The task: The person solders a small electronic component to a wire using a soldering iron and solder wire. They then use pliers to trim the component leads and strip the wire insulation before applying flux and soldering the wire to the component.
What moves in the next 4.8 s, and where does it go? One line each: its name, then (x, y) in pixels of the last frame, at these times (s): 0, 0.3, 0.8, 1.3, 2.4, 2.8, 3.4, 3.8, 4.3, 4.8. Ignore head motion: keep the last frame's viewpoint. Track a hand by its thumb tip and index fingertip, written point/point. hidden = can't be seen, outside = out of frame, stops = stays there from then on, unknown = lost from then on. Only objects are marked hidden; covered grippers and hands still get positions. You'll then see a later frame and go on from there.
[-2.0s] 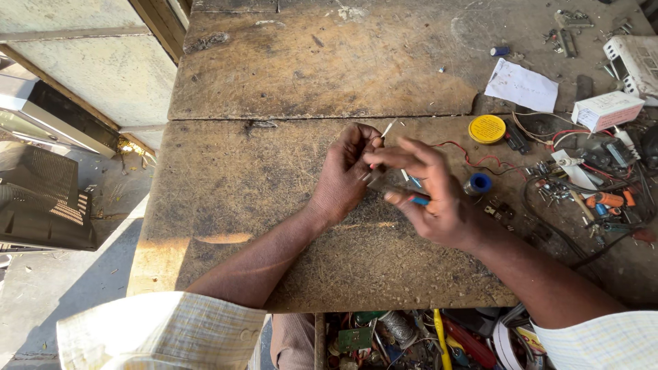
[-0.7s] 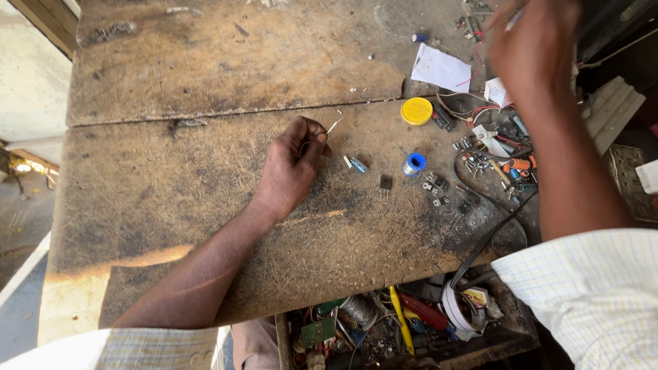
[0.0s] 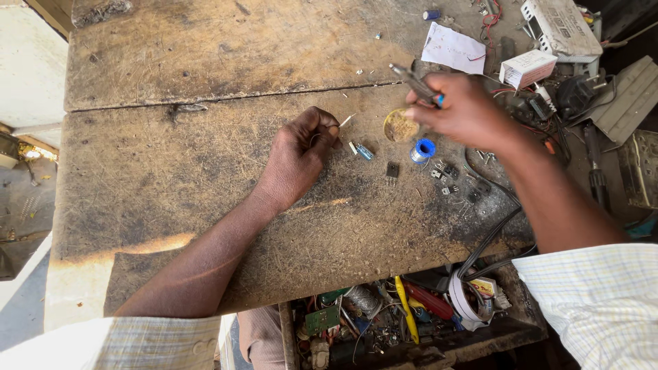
thin white wire: (345, 121) (344, 114) (340, 109) (341, 111) (342, 115) (336, 112) (323, 107) (338, 107) stops
blue and red handled wire stripper pliers: (424, 89) (416, 101) (374, 125) (374, 127) (378, 125) (433, 102) (416, 100) (376, 120) (370, 126) (364, 128)
left hand: (333, 131)/(338, 135) (332, 124)/(335, 131) (329, 119)/(340, 116) (330, 121)/(344, 115) (332, 122)/(344, 114) (326, 126)/(333, 119) (317, 125)/(325, 122) (329, 124)/(338, 119) (331, 127)/(342, 120) (334, 124)/(342, 120)
right hand: (413, 111)/(421, 106) (399, 110)/(403, 87) (382, 139)/(376, 104) (375, 137)/(377, 113) (372, 128)/(383, 129) (429, 76)/(412, 89) (393, 109)/(397, 94) (381, 128)/(381, 97) (376, 137)/(374, 113) (375, 141)/(378, 125)

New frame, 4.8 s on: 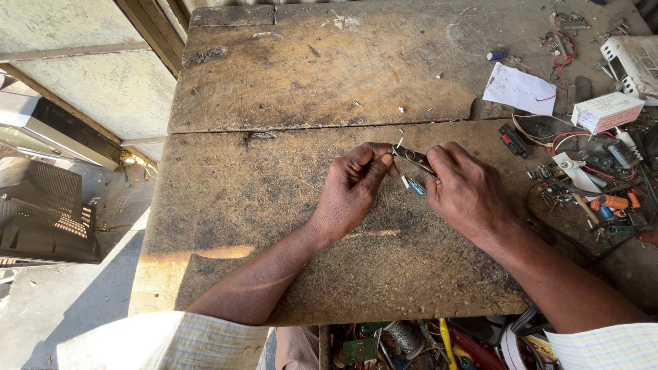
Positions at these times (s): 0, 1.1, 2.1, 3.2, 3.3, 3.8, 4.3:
thin white wire: (397, 147) (374, 131) (386, 128) (382, 145) (382, 145) (381, 150) (370, 124)
blue and red handled wire stripper pliers: (421, 163) (460, 143) (427, 141) (405, 151) (404, 152) (402, 155) (452, 138)
left hand: (391, 159)/(399, 155) (366, 143)/(371, 143) (375, 142)/(385, 139) (394, 159)/(387, 149) (399, 167)/(385, 149) (402, 168)/(364, 176) (363, 140)/(363, 141)
right hand: (431, 177)/(435, 162) (449, 140)/(440, 143) (430, 149)/(431, 121) (420, 166)/(422, 152) (418, 169)/(420, 157) (405, 165)/(412, 164) (449, 124)/(441, 117)

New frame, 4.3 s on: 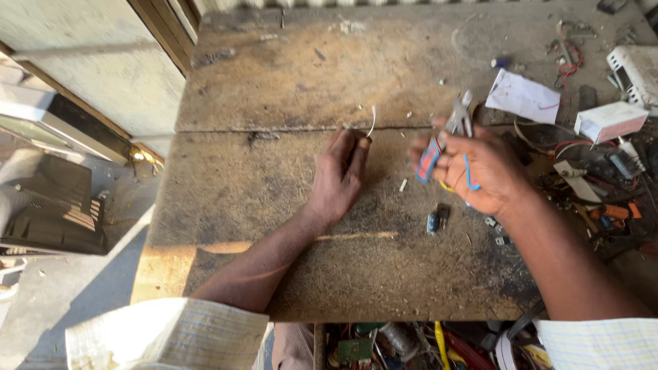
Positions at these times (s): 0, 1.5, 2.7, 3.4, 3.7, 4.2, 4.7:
thin white wire: (371, 127) (394, 139) (376, 151) (392, 144) (411, 160) (413, 161) (411, 166)
blue and red handled wire stripper pliers: (452, 144) (411, 159) (402, 160) (481, 119) (469, 123) hidden hidden
left hand: (364, 143)/(364, 144) (382, 157)/(390, 151) (399, 166)/(367, 168) (387, 160)/(386, 160) (396, 174)/(403, 165) (394, 179)/(403, 169) (398, 176)/(402, 174)
right hand: (450, 130)/(442, 123) (416, 170)/(421, 160) (405, 169)/(409, 163) (470, 136)/(505, 115) (457, 133)/(486, 106) (434, 160)/(432, 121) (432, 155)/(432, 125)

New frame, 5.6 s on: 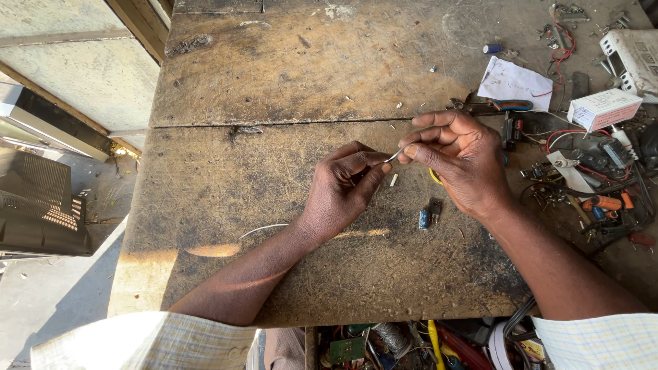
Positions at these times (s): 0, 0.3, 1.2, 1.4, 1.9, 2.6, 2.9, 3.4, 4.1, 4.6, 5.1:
thin white wire: (393, 156) (387, 157) (384, 162) (386, 159) (386, 155) (386, 163) (384, 163) (374, 158) (372, 155) (380, 153) (381, 149)
left hand: (386, 171)/(390, 163) (384, 169)/(391, 164) (377, 171)/(390, 144) (379, 168)/(385, 146) (377, 163)/(380, 148) (381, 173)/(383, 155) (378, 170)/(374, 160) (363, 160)/(367, 158) (357, 144)/(360, 155) (372, 159)/(370, 150) (378, 156)/(370, 138)
right hand: (414, 148)/(415, 123) (412, 151)/(413, 127) (402, 165)/(410, 140) (407, 162)/(416, 140) (413, 152)/(423, 139) (396, 170)/(395, 157) (395, 166)/(399, 157) (387, 164)/(391, 158) (384, 159)/(390, 156) (386, 156)/(395, 153) (392, 153)/(400, 150)

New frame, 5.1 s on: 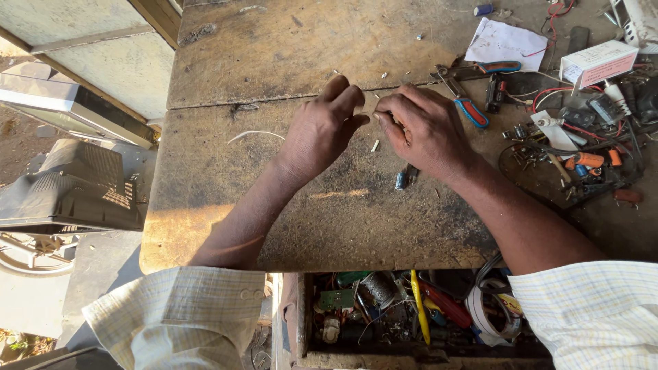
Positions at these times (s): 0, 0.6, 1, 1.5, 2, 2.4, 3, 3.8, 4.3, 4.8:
thin white wire: (368, 114) (364, 116) (364, 125) (372, 126) (375, 121) (370, 129) (367, 131) (279, 154) stops
round yellow flux tin: hidden hidden hidden hidden hidden hidden hidden (447, 134) (427, 117) (419, 122)
left hand: (367, 121)/(359, 104) (364, 122)/(351, 117) (361, 126)/(353, 125) (368, 135)/(364, 127) (370, 131)/(366, 122) (366, 132)/(353, 130) (361, 128)/(348, 133) (381, 137)/(376, 132) (383, 141)/(380, 135) (383, 142)/(379, 137)
right hand: (378, 117)/(384, 113) (381, 119)/(386, 114) (383, 126)/(388, 121) (387, 122)/(392, 120) (391, 122)/(397, 117) (393, 129)/(399, 125) (395, 126)/(403, 124) (439, 165)/(461, 117) (426, 140)/(426, 95) (416, 145)/(415, 101)

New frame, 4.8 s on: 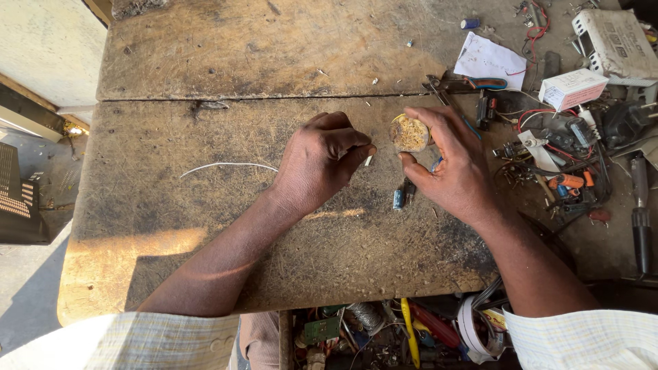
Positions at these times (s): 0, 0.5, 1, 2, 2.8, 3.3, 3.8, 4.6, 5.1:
thin white wire: (247, 164) (249, 166) (249, 167) (250, 174) (245, 178) (240, 177) stops
round yellow flux tin: (410, 133) (395, 141) (395, 142) (388, 146) (420, 131) (407, 142) stops
blue solder wire spool: (437, 164) (437, 164) (437, 164) (437, 164) (437, 164) (437, 164) (437, 164) (441, 193) (438, 192)
left hand: (372, 152)/(366, 146) (372, 156)/(367, 150) (373, 155)/(374, 144) (375, 154)/(369, 151) (371, 148)/(365, 154) (359, 137)/(355, 138) (363, 145)/(357, 146) (366, 150)/(363, 153) (363, 145)/(364, 153)
right hand: (403, 156)/(408, 109) (392, 167)/(394, 119) (393, 165)/(392, 121) (386, 169)/(381, 129) (412, 154)/(428, 113) (496, 102)/(519, 79) (441, 173)/(454, 149) (455, 186)/(453, 163) (643, 236)/outside

